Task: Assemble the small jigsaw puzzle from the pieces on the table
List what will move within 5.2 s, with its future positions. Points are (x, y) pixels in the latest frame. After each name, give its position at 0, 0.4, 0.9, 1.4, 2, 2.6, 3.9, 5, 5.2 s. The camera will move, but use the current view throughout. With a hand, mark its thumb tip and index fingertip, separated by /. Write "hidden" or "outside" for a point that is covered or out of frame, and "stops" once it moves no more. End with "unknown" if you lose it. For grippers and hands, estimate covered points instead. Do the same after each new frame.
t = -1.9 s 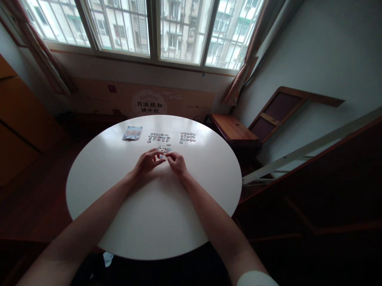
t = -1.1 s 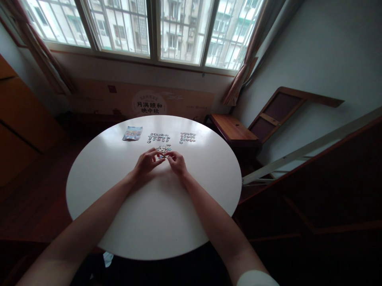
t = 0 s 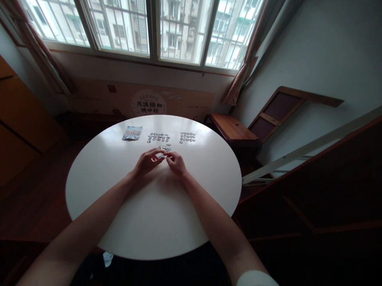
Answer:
left hand: (163, 158)/(165, 153) (164, 158)/(165, 153) (163, 158)/(164, 153) (163, 157)/(163, 151) (163, 158)/(164, 154) (163, 157)/(163, 153) (163, 157)/(163, 153) (162, 155)/(162, 161) (162, 155)/(162, 161)

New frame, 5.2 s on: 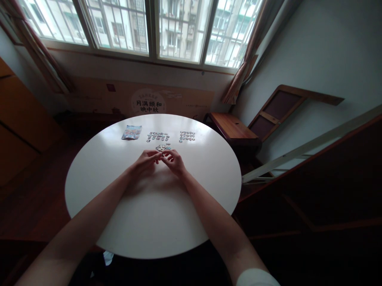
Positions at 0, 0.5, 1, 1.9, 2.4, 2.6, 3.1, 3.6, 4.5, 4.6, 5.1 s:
left hand: (162, 154)/(162, 160) (162, 154)/(161, 157) (160, 153)/(159, 157) (162, 156)/(162, 151) stops

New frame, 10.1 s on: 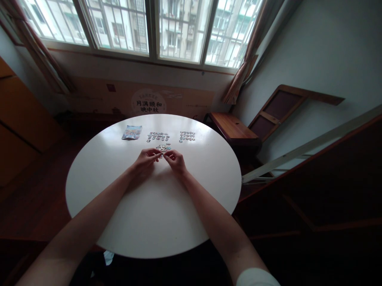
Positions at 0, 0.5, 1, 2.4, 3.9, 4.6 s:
small blue jigsaw piece: (163, 153) (163, 153) (163, 153) (163, 154) (185, 148) (185, 143)
right hand: (164, 155)/(164, 156) (164, 155)/(164, 156) (165, 155)/(165, 155) (165, 156)/(164, 156) (176, 153)/(183, 147) (176, 148)/(186, 140)

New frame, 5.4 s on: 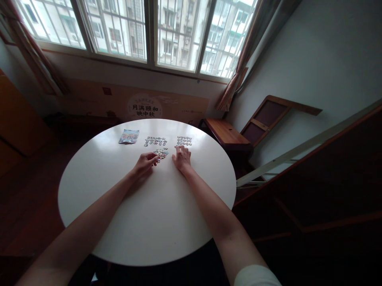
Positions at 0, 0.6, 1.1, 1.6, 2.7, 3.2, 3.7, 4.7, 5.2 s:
left hand: (161, 157)/(160, 159) (152, 152)/(152, 153) (154, 153)/(153, 154) (158, 160)/(157, 162) (162, 161)/(159, 159) stops
right hand: (174, 155)/(175, 147) (159, 164)/(157, 160) (159, 164)/(159, 163) (160, 165)/(160, 165) (163, 160)/(162, 157) stops

